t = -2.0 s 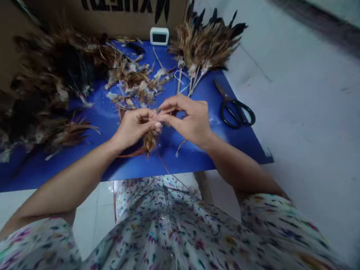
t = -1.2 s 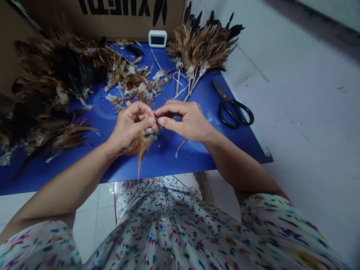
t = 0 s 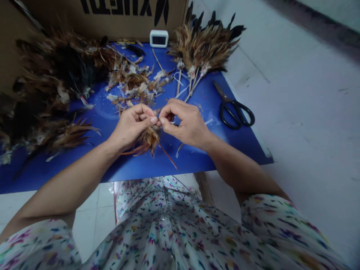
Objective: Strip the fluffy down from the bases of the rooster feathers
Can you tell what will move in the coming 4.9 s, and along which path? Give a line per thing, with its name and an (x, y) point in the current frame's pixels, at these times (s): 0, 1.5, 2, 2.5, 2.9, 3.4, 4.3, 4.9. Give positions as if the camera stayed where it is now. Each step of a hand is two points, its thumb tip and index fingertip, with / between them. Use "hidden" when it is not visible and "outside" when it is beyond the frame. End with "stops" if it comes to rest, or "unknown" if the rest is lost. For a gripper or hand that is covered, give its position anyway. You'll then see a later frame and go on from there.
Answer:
small bunch of brown rooster feathers: (150, 137) (145, 133) (147, 131) (148, 130) (150, 131) (150, 131) (148, 134) (149, 134)
left hand: (163, 121)/(152, 117) (162, 122)/(148, 115) (162, 127)/(148, 117) (162, 122)/(148, 117) (162, 123)/(149, 118) (157, 120)/(147, 116) (159, 119)/(142, 115) (160, 119)/(140, 114)
right hand: (162, 120)/(163, 123) (157, 124)/(163, 116) (156, 124)/(164, 117) (158, 122)/(164, 116) (159, 123)/(164, 117) (156, 117)/(162, 113) (152, 119)/(155, 119) (152, 118)/(159, 120)

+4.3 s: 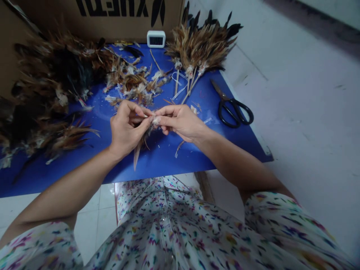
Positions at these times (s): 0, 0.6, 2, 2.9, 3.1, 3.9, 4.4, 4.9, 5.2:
left hand: (157, 119)/(141, 115) (158, 119)/(138, 115) (157, 119)/(133, 110) (153, 113)/(131, 107) (153, 113)/(130, 107) (154, 113)/(132, 109) (152, 112)/(137, 107) (153, 112)/(141, 107) (154, 113)/(141, 107)
right hand: (150, 120)/(153, 119) (150, 118)/(157, 121) (149, 115)/(156, 121) (155, 115)/(159, 118) (155, 115)/(158, 118) (151, 114)/(156, 117) (152, 113)/(157, 117) stops

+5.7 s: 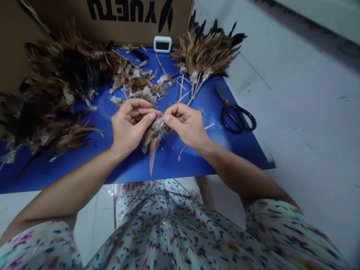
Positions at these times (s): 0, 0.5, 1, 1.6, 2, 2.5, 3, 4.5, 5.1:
small bunch of brown rooster feathers: (155, 134) (156, 132) (158, 119) (154, 106) (151, 103) (151, 101) (150, 99) (160, 105) (163, 105)
left hand: (159, 114)/(147, 107) (157, 113)/(147, 105) (167, 152)/(171, 154) (168, 119)/(167, 118) (167, 118)/(163, 122) (163, 115)/(159, 123) (164, 116)/(159, 124) (164, 125)/(158, 132) (161, 119)/(156, 121)
right hand: (160, 114)/(166, 119) (161, 114)/(167, 118) (167, 104)/(172, 110) (167, 111)/(166, 114) (163, 117)/(159, 120) (160, 121)/(156, 124) (160, 118)/(159, 118) (160, 117)/(164, 118) (160, 114)/(164, 118)

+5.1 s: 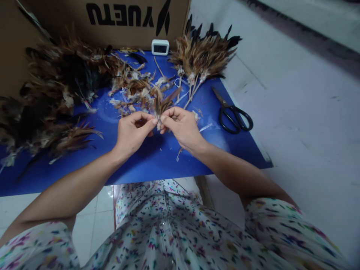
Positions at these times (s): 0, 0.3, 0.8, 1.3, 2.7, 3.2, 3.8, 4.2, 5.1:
small bunch of brown rooster feathers: (161, 106) (162, 107) (160, 112) (161, 114) (158, 125) (160, 128) (163, 133) (164, 130) (164, 128)
left hand: (159, 120)/(154, 123) (158, 120)/(153, 121) (160, 119)/(150, 121) (157, 116)/(148, 117) (162, 119)/(148, 117) (160, 126)/(153, 116) (161, 132)/(158, 127) (161, 124)/(153, 122) (160, 122)/(152, 120)
right hand: (157, 116)/(162, 119) (157, 116)/(162, 120) (153, 119)/(161, 123) (157, 117)/(163, 121) (158, 123)/(159, 127) (156, 126)/(160, 126) (156, 131)/(161, 132) (155, 126)/(161, 123) (158, 119)/(160, 121)

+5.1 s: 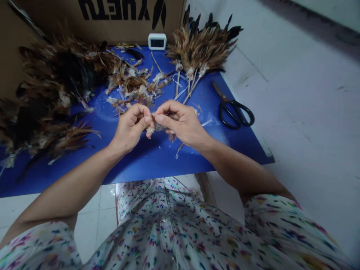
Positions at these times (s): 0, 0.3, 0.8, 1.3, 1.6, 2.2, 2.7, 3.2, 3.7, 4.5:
small bunch of brown rooster feathers: (161, 125) (159, 124) (161, 123) (165, 122) (164, 122) (164, 125) (167, 128) (168, 131) (167, 131) (165, 130)
left hand: (157, 119)/(149, 118) (156, 117)/(147, 117) (160, 119)/(149, 118) (159, 121)/(149, 119) (160, 120)/(150, 119) (153, 119)/(150, 118) (153, 123)/(155, 121) (154, 123)/(155, 122) (154, 122)/(152, 120) (154, 121)/(148, 119)
right hand: (154, 116)/(157, 119) (152, 122)/(155, 122) (155, 122)/(154, 123) (154, 122)/(157, 119) (155, 120)/(159, 112) (154, 113)/(159, 116) (155, 121)/(159, 122) (155, 121)/(160, 124) (154, 121)/(161, 122) (153, 121)/(156, 122)

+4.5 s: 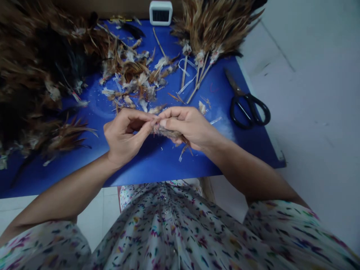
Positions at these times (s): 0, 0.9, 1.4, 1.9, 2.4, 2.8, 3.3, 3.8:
small bunch of brown rooster feathers: (168, 133) (170, 133) (167, 131) (168, 130) (166, 127) (167, 126) (176, 128) (176, 118)
left hand: (156, 123)/(149, 120) (157, 120)/(148, 117) (154, 119)/(146, 117) (150, 118)/(145, 113) (150, 115)/(142, 106) (148, 112)/(141, 105) (152, 122)/(157, 117) (149, 115)/(153, 115)
right hand: (155, 123)/(158, 123) (156, 119)/(163, 124) (166, 126)/(168, 127) (171, 123)/(171, 124) (164, 116)/(169, 120) (160, 123)/(164, 116) (163, 120)/(165, 114) (166, 100)/(168, 108)

